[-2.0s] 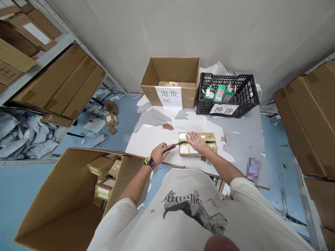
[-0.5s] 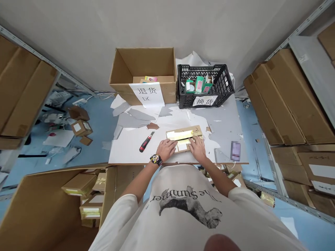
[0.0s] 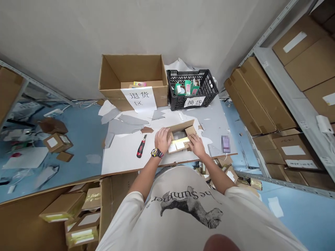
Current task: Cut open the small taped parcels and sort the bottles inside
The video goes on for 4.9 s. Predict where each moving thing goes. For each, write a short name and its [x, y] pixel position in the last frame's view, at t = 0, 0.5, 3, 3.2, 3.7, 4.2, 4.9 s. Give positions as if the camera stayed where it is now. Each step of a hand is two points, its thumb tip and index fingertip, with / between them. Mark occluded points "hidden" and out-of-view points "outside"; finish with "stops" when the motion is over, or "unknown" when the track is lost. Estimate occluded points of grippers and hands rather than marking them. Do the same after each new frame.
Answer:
long taped cardboard parcel: [181, 137] [181, 141] [181, 137] [180, 133] [169, 130] [175, 119] [174, 119]
green and white product box: hidden [181, 142] [175, 141] [176, 135] [192, 128] [193, 133] [180, 142]
left hand: [170, 138]/[170, 128] [175, 140]/[178, 133] [174, 150]/[171, 135] [173, 147]/[170, 132] [165, 145]/[161, 143] [173, 134]/[171, 126] [179, 146]/[177, 135]
right hand: [188, 143]/[187, 137] [185, 157]/[184, 150] [177, 141]/[172, 133] [184, 136]/[177, 130] [197, 135]/[197, 125] [194, 140]/[197, 131] [180, 147]/[180, 138]

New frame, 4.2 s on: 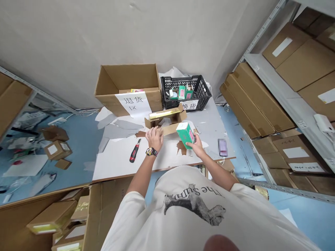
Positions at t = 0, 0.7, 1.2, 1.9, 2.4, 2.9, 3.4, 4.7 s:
green and white product box: [186, 135] [174, 145] [176, 146] [175, 146] [176, 145] [175, 144] [174, 145] hidden
light blue bottle: hidden hidden hidden hidden hidden [176, 143] [175, 145] [175, 128]
left hand: [165, 137]/[163, 128] [172, 150]/[171, 138] [178, 151]/[175, 139] [178, 152]/[176, 142] [176, 152]/[178, 144] [175, 150]/[172, 148] [176, 151]/[173, 146] [163, 133]/[175, 136]
right hand: [186, 142]/[190, 133] [174, 151]/[174, 141] [182, 144]/[178, 138] [178, 142]/[173, 138] [179, 145]/[178, 139] [177, 145]/[178, 142] [176, 147]/[177, 143] [184, 118]/[183, 112]

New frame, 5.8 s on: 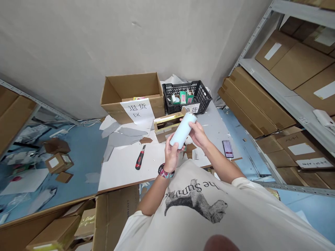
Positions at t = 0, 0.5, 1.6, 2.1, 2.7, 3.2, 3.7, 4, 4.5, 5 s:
light blue bottle: [183, 130] [183, 135] [198, 134] [186, 136] [187, 136] [186, 139] [184, 138] [185, 138] [184, 143] [184, 145]
left hand: [177, 141]/[175, 133] [183, 147]/[176, 136] [180, 153]/[180, 143] [185, 148]/[179, 139] [184, 150]/[180, 144] [184, 150]/[180, 145] [183, 151]/[180, 143] stops
right hand: [189, 122]/[185, 118] [190, 126]/[190, 116] [204, 132]/[206, 125] [188, 134]/[190, 127] [187, 142]/[182, 131] [188, 144]/[184, 133] [189, 140]/[184, 130] [190, 142]/[183, 131] [188, 144]/[179, 139] [187, 148]/[180, 143]

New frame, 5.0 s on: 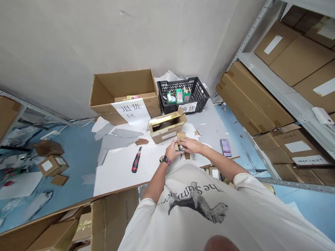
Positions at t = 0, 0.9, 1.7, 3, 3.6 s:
green and white product box: [180, 146] [181, 145] [181, 144] [180, 151] [201, 123]
left hand: [183, 153]/[178, 142] [178, 148]/[176, 145] [180, 148]/[180, 143] [183, 154]/[180, 142] [200, 124]/[200, 113]
right hand: [184, 149]/[177, 145] [184, 145]/[183, 138] [184, 146]/[181, 139] [184, 154]/[178, 141] [207, 121]/[202, 113]

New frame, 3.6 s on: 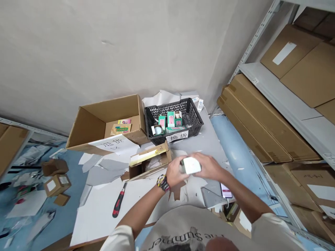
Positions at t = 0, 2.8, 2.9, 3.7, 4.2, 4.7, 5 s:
red and black utility knife: [119, 202] [119, 202] [119, 202] [119, 202] [119, 202] [125, 200] [132, 193]
long taped cardboard parcel: [150, 162] hidden outside hidden hidden hidden hidden
green and white product box: [190, 166] [186, 124] stops
left hand: [187, 171]/[187, 157] outside outside [158, 216]/[160, 210] [130, 211]/[134, 207] [125, 211]/[121, 205] [130, 205]/[130, 197]

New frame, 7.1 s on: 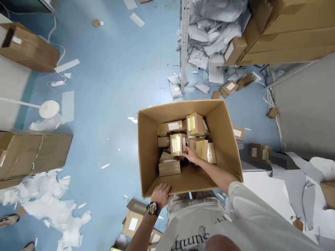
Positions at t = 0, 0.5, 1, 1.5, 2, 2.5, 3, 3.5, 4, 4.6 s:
small taped parcel with white label: [178, 144] [177, 142] [178, 145] [170, 129] [170, 152] [171, 129] [171, 129] [171, 129] [171, 129] hidden
yellow-taped parcel with white label: [195, 125] [195, 125] [195, 125] [195, 125] [195, 125] [195, 123] [179, 142] [172, 149] stops
larger yellow-taped cardboard parcel: [199, 149] [199, 149] [199, 149] [199, 149] [199, 149] [199, 149] [198, 150] [197, 150] [195, 148] [162, 131]
right hand: [182, 154]/[182, 148] [169, 138]/[175, 130] [182, 142]/[188, 138] [176, 128]/[177, 120] [173, 172]/[170, 173] [183, 125]/[193, 118] [184, 156]/[180, 142] [182, 148]/[184, 141] [195, 146]/[199, 137] [169, 133]/[173, 125]

